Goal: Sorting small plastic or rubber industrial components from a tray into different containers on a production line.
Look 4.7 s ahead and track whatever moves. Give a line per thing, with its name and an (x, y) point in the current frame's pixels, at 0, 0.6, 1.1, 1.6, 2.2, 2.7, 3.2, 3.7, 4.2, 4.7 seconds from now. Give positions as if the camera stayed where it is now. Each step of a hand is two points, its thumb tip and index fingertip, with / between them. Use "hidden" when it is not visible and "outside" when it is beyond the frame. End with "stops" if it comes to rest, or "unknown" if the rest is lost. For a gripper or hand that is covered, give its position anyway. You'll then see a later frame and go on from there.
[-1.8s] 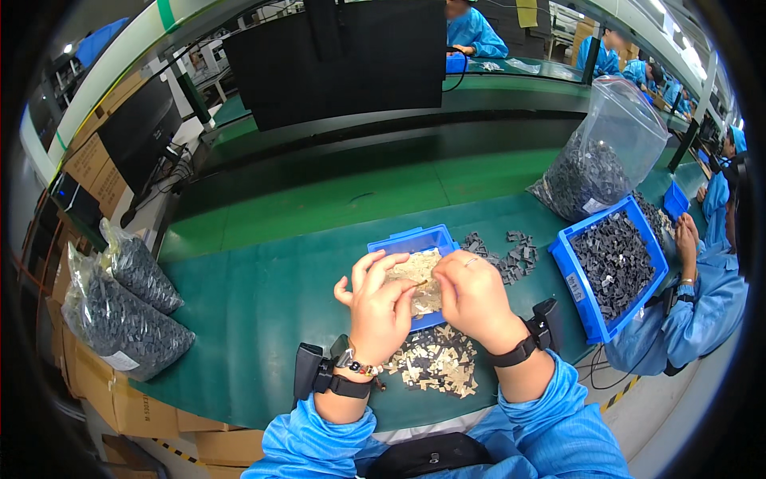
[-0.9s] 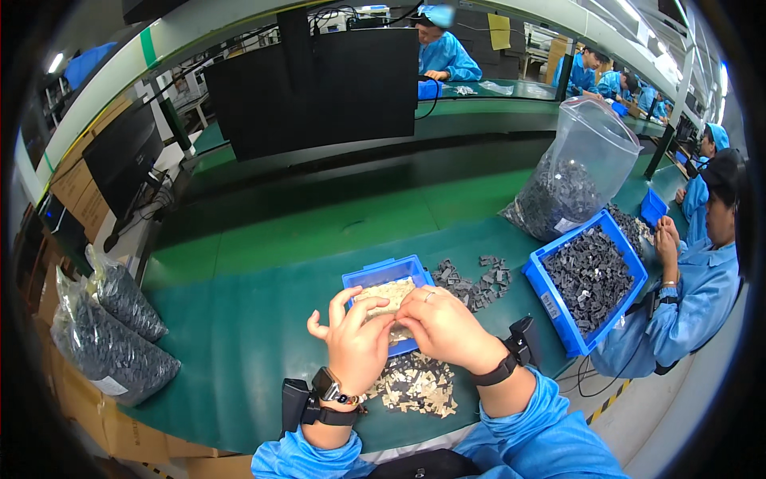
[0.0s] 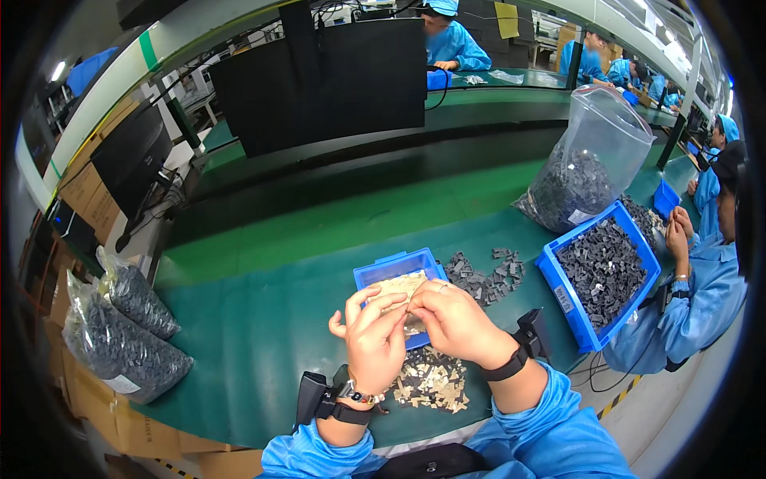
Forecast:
small black adhesive pad: (407, 305) (421, 290) (414, 300) (406, 308) (399, 316) (407, 303) (416, 296) (454, 258) (469, 242) (483, 227)
left hand: (400, 317)/(407, 312) (384, 309)/(387, 304) (388, 310)/(392, 304) (401, 315)/(404, 319) (395, 316)/(399, 316) (400, 317)/(404, 305) (409, 315)/(410, 304) (380, 309)/(377, 293) (377, 308)/(377, 296) (388, 309)/(389, 301)
right hand: (418, 313)/(418, 311) (431, 293)/(430, 293) (428, 298)/(423, 294) (420, 313)/(414, 309) (420, 317)/(410, 317) (414, 309)/(416, 304) (424, 299)/(422, 295) (464, 261)/(461, 255) (496, 251)/(491, 237) (482, 239)/(481, 230)

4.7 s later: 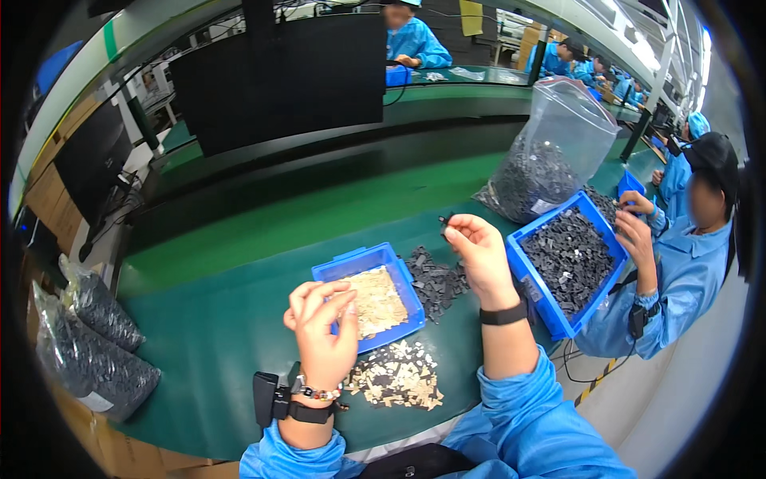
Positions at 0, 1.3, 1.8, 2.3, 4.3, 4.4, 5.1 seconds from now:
small black adhesive pad: (444, 220) (380, 296) (379, 298) (378, 299) (376, 323) (377, 323) hidden
dark gray plastic component: (446, 235) (370, 309) (370, 309) (372, 310) (376, 324) (377, 324) hidden
left hand: (351, 308)/(352, 299) (359, 308)/(365, 296) (358, 311)/(367, 297) (360, 310)/(368, 297) (369, 328)/(367, 324) (371, 329)/(368, 325) (325, 308)/(323, 288)
right hand: (444, 232)/(443, 223) (381, 303)/(379, 302) (380, 304)/(379, 304) (381, 304)/(380, 304) (369, 328)/(371, 317) (369, 328)/(371, 317) (497, 216)/(491, 255)

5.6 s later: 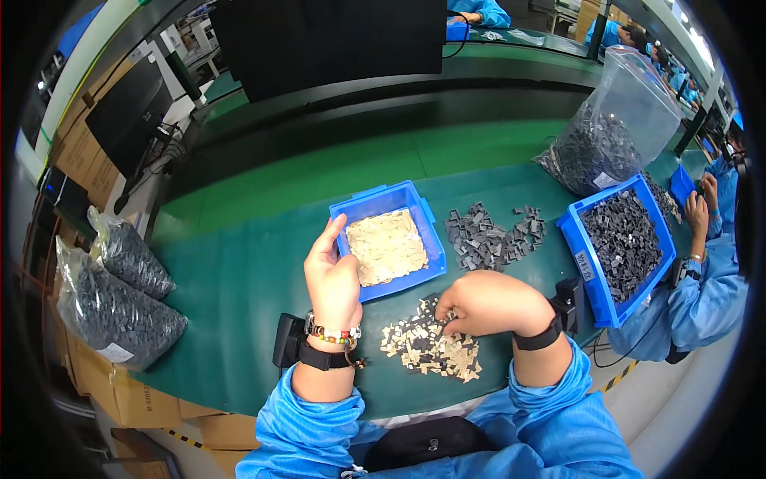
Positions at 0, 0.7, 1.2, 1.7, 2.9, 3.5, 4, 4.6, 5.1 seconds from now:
small blue tray of beige paper scraps: (388, 242) (405, 249) (406, 242) stops
small black adhesive pad: hidden hidden (446, 335) (438, 302) (388, 282) (393, 266) (394, 266) (410, 258) (396, 267)
left hand: (356, 260)/(342, 215) (370, 270)/(369, 220) (371, 261)/(366, 225) (428, 314)/(423, 310) (394, 289)/(389, 284) (385, 281)/(381, 281) (385, 282)/(382, 279) (364, 266)/(364, 266) (380, 273)/(381, 272)
right hand: (449, 333)/(443, 320) (455, 327)/(458, 327) (455, 334)/(454, 334) (446, 306)/(448, 309) (407, 282)/(405, 274) (407, 279)/(406, 272) (411, 278)/(408, 271) (417, 263)/(421, 259) (411, 272)/(411, 268)

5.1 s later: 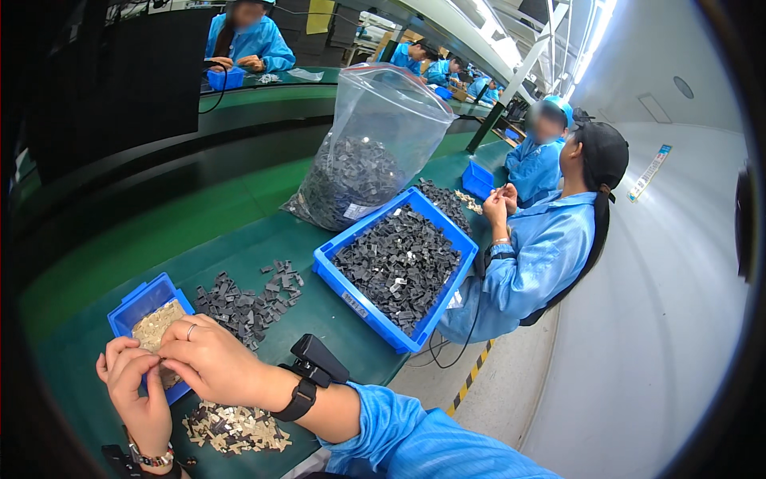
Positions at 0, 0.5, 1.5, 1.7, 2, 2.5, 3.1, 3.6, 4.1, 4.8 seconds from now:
small black adhesive pad: (160, 360) (160, 360) (172, 375) (178, 377) (177, 374) (176, 363) (174, 349) (172, 358) (176, 353) (227, 255)
left hand: (153, 369)/(153, 367) (150, 368)/(150, 370) (177, 383)/(170, 382) (182, 388)/(177, 386) (176, 386)/(178, 384) (160, 379)/(161, 378) (156, 357)/(154, 355) (169, 366)/(171, 364) (175, 364)/(175, 357) (163, 356)/(158, 339)
right hand: (172, 364)/(170, 360) (174, 363)/(171, 360) (192, 381)/(183, 379) (200, 384)/(191, 383) (199, 380)/(191, 380) (188, 378)/(173, 375) (192, 352)/(181, 351) (197, 360)/(179, 358) (187, 357)/(186, 353) (239, 278)/(232, 252)

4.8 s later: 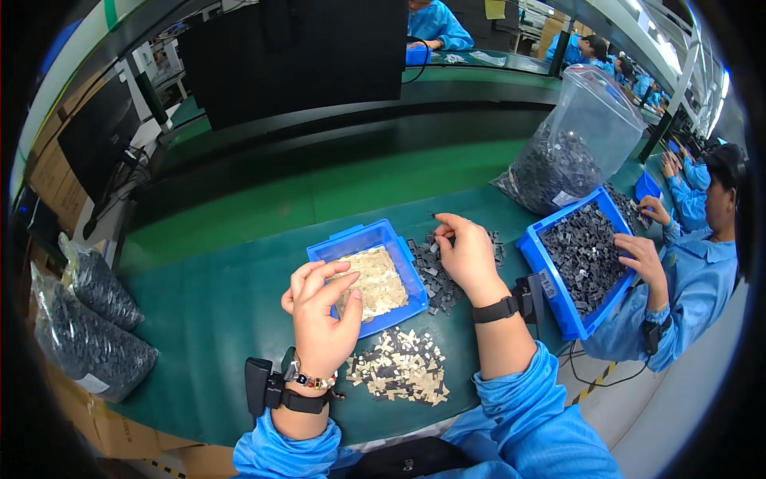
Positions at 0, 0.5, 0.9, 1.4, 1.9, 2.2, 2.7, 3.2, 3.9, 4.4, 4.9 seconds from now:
small blue tray of beige paper scraps: (365, 279) (365, 279) (365, 279) (365, 279) (365, 279) (365, 279) (365, 279) (365, 279) (365, 279) (365, 279) (333, 269)
small black adhesive pad: (434, 217) (438, 212) (406, 248) (389, 285) (386, 293) (386, 295) (386, 295) (370, 310) (367, 297) hidden hidden
dark gray plastic component: hidden (435, 246) (388, 295) (372, 293) (376, 298) (376, 298) (375, 303) (370, 313) (367, 298) hidden hidden
left hand: (353, 295)/(354, 279) (369, 301)/(371, 287) (378, 301)/(375, 287) (356, 298)/(361, 296) (358, 301)/(366, 300) (358, 301)/(367, 301) (357, 305)/(368, 306) (364, 305)/(364, 303) (357, 306)/(359, 309) (336, 295)/(333, 296) (300, 289)/(290, 250)
right hand: (441, 240)/(440, 215) (437, 249)/(442, 214) (396, 290)/(398, 252) (386, 302)/(387, 288) (388, 305)/(385, 301) (387, 304)/(383, 299) (386, 306)/(384, 304) (382, 315)/(370, 302) (365, 305)/(366, 297) (528, 212)/(517, 247) (404, 345)/(396, 331)

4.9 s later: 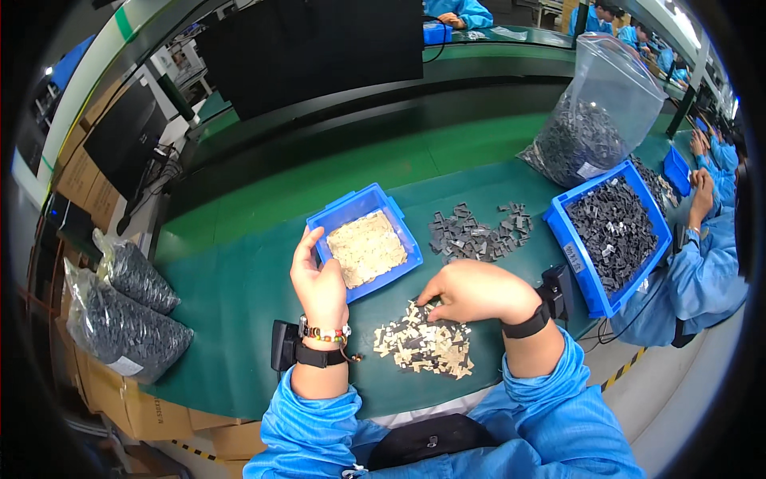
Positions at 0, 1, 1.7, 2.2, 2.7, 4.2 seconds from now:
small blue tray of beige paper scraps: (364, 243) (379, 243) (393, 250) stops
small black adhesive pad: hidden (412, 297) (400, 259) (394, 265) hidden hidden
left hand: (332, 264)/(322, 227) (348, 262)/(351, 226) (393, 272)/(390, 263) (391, 277)/(391, 270) (383, 278)/(383, 275) (377, 275)/(380, 262)
right hand: (433, 318)/(425, 304) (421, 296)/(415, 293) (410, 261)/(404, 255) (403, 268)/(401, 264) (407, 266)/(404, 261) (387, 274)/(391, 272)

